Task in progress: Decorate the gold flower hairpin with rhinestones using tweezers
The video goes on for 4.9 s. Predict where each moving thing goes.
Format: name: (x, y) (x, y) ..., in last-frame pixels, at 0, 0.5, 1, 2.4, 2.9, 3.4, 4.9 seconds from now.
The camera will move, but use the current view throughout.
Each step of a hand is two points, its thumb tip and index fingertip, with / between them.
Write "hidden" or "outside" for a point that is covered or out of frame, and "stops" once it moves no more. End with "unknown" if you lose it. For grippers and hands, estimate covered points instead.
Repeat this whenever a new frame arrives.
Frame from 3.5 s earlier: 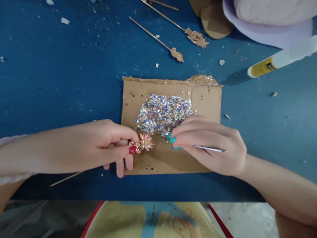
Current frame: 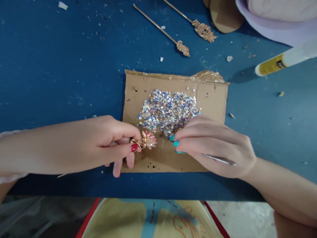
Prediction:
gold hairpin with pink flower: hidden (147, 140) (148, 142) (152, 142) (151, 150) (148, 163) (154, 164)
metal tweezers: (207, 156) (207, 155) (216, 152) (209, 156) (211, 171) (207, 172) (215, 173)
right hand: (185, 142)/(177, 151) (185, 142)/(178, 152) (183, 145)/(185, 155) (184, 148)/(182, 158) (187, 158)/(182, 174) (181, 173)/(182, 185) (184, 171)/(188, 188)

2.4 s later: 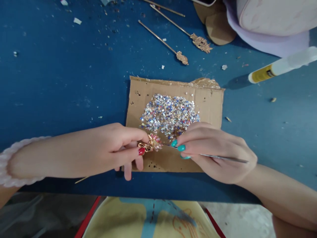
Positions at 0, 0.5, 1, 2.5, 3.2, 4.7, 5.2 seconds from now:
gold hairpin with pink flower: (153, 143) (152, 150) (149, 162) (155, 164) (154, 164) (144, 154) (139, 146)
metal tweezers: (206, 155) (208, 168) (203, 168) (211, 169) (210, 172) (204, 142) (193, 155)
left hand: (143, 153)/(157, 151) (137, 152)/(143, 161) (137, 161)/(127, 174) (150, 151)/(149, 158) (148, 149)/(151, 156) (126, 145)/(122, 154) unknown
right hand: (183, 147)/(181, 156) (186, 157)/(181, 171) (180, 170)/(181, 181) (183, 168)/(187, 183) (188, 174)/(188, 187) (183, 148)/(183, 153) (170, 154)/(172, 160)

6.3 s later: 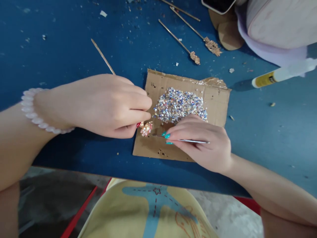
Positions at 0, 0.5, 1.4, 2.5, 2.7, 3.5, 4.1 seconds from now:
gold hairpin with pink flower: (146, 128) (146, 128) (148, 148) (148, 149) (148, 149) (149, 149) (157, 132)
metal tweezers: (182, 139) (183, 142) (193, 152) (192, 156) (191, 156) (193, 156) (217, 154)
left hand: (142, 121)/(137, 125) (143, 120)/(138, 123) (146, 129)/(143, 141) (144, 130)/(146, 143) (144, 129)/(147, 142) (146, 132)/(147, 142) (148, 123)/(150, 130)
right hand: (167, 137)/(168, 144) (168, 139)/(168, 145) (172, 152)/(171, 161) (173, 155)/(169, 164) (174, 155)/(171, 164) (172, 154)/(170, 164) (197, 155)/(190, 157)

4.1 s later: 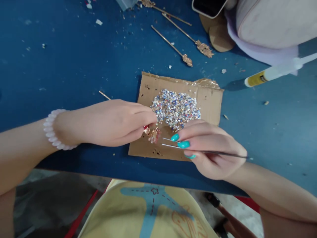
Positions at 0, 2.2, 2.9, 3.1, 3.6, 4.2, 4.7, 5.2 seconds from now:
gold hairpin with pink flower: (153, 133) (194, 102) (169, 113) (164, 114) (158, 118) (159, 118) (158, 117) (160, 120)
metal tweezers: (206, 151) (203, 133) (193, 141) (205, 132) (235, 110) (215, 114) (223, 120) (228, 136)
left hand: (143, 124)/(146, 131) (159, 130)/(169, 122) (172, 122)/(155, 136) (167, 126)/(151, 139) (160, 134)/(167, 136) (160, 135)/(166, 135) (160, 128)/(162, 134) (164, 133)/(161, 138)
right hand: (187, 153)/(181, 155) (182, 141)/(181, 144) (171, 150)/(174, 153) (184, 138)/(178, 142) (224, 111)/(196, 111) (191, 116)/(188, 116) (200, 118)/(197, 121) (207, 133)/(207, 136)

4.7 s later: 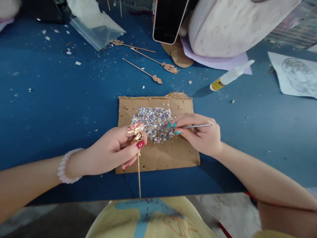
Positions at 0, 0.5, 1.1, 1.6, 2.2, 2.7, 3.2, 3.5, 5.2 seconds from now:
gold hairpin with pink flower: (137, 133) (139, 136) (141, 136) (142, 137) (142, 138) (144, 138) (147, 143) (147, 144) (152, 150)
metal tweezers: (191, 126) (200, 139) stops
left hand: (140, 143)/(142, 148) (144, 147)/(142, 152) (144, 145)/(143, 155) (144, 152)/(143, 154) (142, 148)/(142, 156) (143, 146)/(134, 158) (147, 150)/(130, 162) (147, 151)/(130, 163) (143, 152)/(140, 163)
right hand: (173, 127)/(172, 130) (183, 139)/(184, 142) (181, 140)/(181, 143) (180, 138)/(182, 142) (183, 138)/(184, 143) (182, 141)/(182, 144) (181, 141)/(182, 143) (181, 140)/(182, 143) (180, 140)/(179, 142)

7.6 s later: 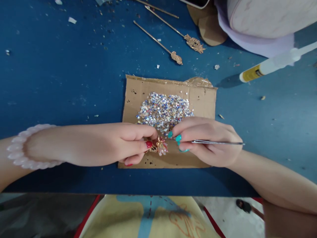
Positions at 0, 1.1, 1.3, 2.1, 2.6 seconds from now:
gold hairpin with pink flower: (159, 146) (159, 150) (159, 151) (157, 153) (153, 156)
metal tweezers: (203, 141) (192, 132) (192, 132) (194, 139) (191, 145)
right hand: (174, 148)/(176, 146) (170, 129)/(168, 135) (170, 129)/(169, 135) (169, 141)/(170, 143) (168, 147)/(171, 148)

